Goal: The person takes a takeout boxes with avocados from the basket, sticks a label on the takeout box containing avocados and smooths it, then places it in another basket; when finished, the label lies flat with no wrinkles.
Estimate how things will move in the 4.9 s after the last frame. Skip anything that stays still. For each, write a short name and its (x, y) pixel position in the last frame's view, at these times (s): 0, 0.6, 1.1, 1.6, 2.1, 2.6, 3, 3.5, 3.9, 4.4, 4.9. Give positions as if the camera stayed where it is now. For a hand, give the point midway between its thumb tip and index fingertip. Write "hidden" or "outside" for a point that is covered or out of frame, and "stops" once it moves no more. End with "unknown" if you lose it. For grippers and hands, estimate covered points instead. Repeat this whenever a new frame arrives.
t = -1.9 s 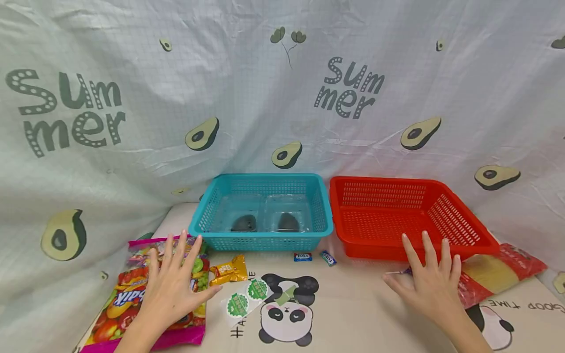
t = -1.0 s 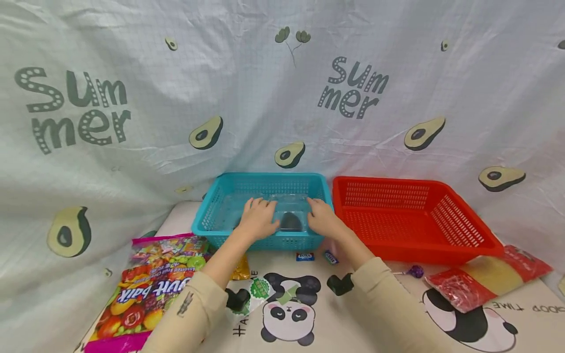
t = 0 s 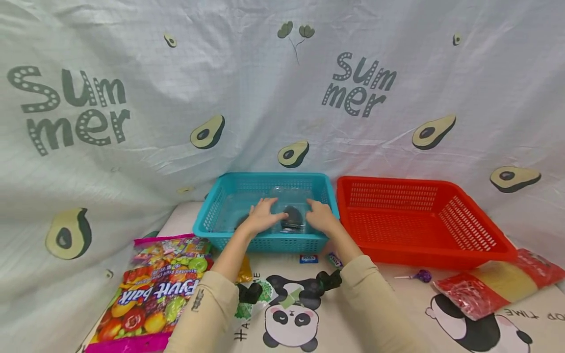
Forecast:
clear takeout box with avocado: (291, 209) (310, 196) (334, 282) (319, 288) stops
round green label: (264, 291) (264, 291) (264, 291) (264, 291) (264, 291) (261, 295) (264, 291) (299, 287) (301, 291) (312, 281) (320, 269)
round green label: (244, 309) (244, 309) (244, 309) (244, 309) (246, 310) (248, 310) (247, 313) (269, 300) (270, 302) (283, 289) (270, 276)
white label backing paper: (253, 303) (253, 303) (253, 303) (253, 303) (253, 303) (255, 303) (256, 304) (285, 295) (286, 297) (297, 287) (282, 272)
left hand: (279, 205) (292, 192) (308, 286) (292, 291) (260, 285) (254, 299) (255, 292) (285, 292) (288, 295) (267, 285) (251, 275)
right hand: (303, 204) (331, 191) (359, 277) (341, 282) (348, 279) (353, 277) (349, 277) (303, 279) (305, 283) (319, 278) (326, 270)

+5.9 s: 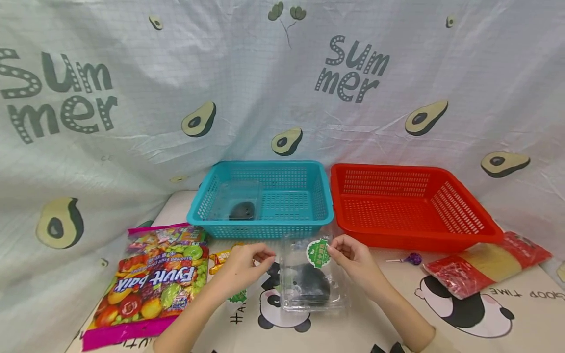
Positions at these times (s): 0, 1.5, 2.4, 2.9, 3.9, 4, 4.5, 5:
clear takeout box with avocado: (312, 276) (312, 276) (312, 276) (312, 276) (377, 199) (373, 198) (367, 210) (368, 209)
round green label: (319, 253) (312, 262) (313, 264) (313, 265) (379, 187) (374, 190) (369, 208) (368, 206)
left hand: (270, 258) (302, 252) (301, 272) (287, 283) (361, 200) (361, 203) (359, 224) (263, 203)
right hand: (324, 251) (315, 257) (318, 276) (329, 275) (393, 191) (388, 194) (378, 208) (307, 203)

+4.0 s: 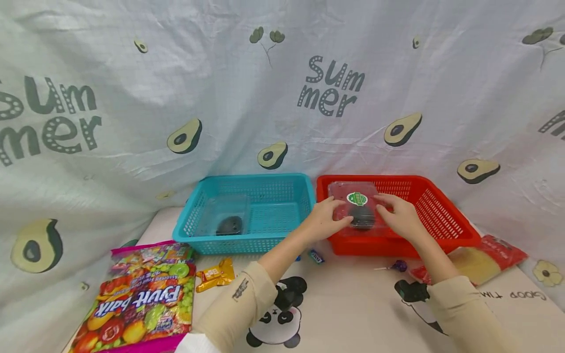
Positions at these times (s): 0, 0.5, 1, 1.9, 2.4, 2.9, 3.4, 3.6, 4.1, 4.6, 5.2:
clear takeout box with avocado: (356, 206) (352, 218) stops
clear takeout box with avocado: (224, 217) (224, 217) (224, 217) (236, 212) (240, 194) (286, 260) (294, 278) stops
round green label: (357, 198) (354, 216) stops
round green label: (221, 306) (221, 306) (221, 306) (221, 306) (221, 306) (221, 306) (221, 306) (222, 306) (224, 305) (221, 296) (278, 290)
white label backing paper: (227, 297) (227, 297) (227, 297) (227, 297) (227, 297) (227, 297) (227, 297) (227, 297) (234, 294) (228, 288) (270, 290)
left hand: (345, 212) (345, 232) (250, 215) (223, 215) (220, 203) (252, 282) (265, 297) (255, 288) (230, 294) (229, 281) (283, 285)
right hand: (371, 202) (363, 216) (293, 214) (247, 213) (256, 204) (317, 281) (322, 290) (324, 287) (327, 287) (327, 278) (287, 285)

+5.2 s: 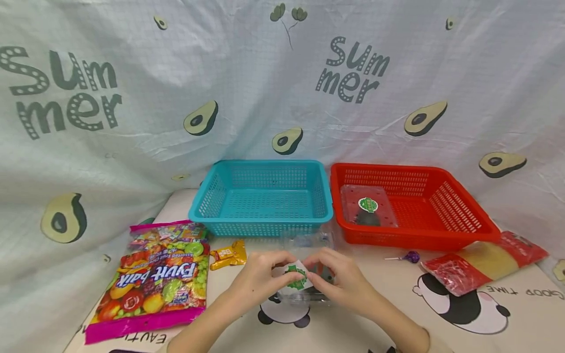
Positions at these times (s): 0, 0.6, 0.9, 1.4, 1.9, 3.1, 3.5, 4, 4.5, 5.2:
round green label: (296, 277) (297, 278) (302, 271) (306, 268) (312, 256) (310, 256) (312, 255) (310, 250) (310, 252) (311, 255)
white label backing paper: (290, 277) (288, 277) (295, 271) (299, 263) (272, 242) (236, 277) stops
left hand: (298, 272) (299, 273) (292, 263) (287, 262) (247, 245) (288, 259) (298, 254) (297, 246) (298, 251) (305, 264)
right hand: (302, 272) (301, 276) (306, 269) (311, 263) (317, 253) (316, 252) (317, 251) (316, 249) (316, 252) (313, 256)

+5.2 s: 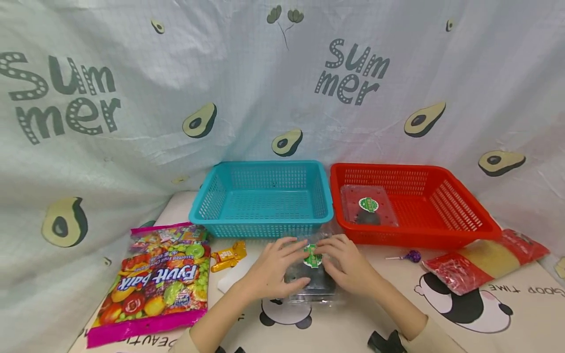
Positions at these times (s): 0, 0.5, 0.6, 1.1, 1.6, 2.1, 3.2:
clear takeout box with avocado: (312, 270) (312, 270) (312, 270) (312, 270) (317, 272) (383, 228) (414, 208)
round green label: (313, 256) (312, 257) (312, 257) (311, 256) (319, 262) (387, 217) (419, 204)
left hand: (306, 265) (303, 271) (302, 272) (294, 265) (306, 288) (371, 246) (413, 231)
right hand: (314, 256) (321, 267) (322, 268) (328, 257) (337, 274) (403, 229) (426, 215)

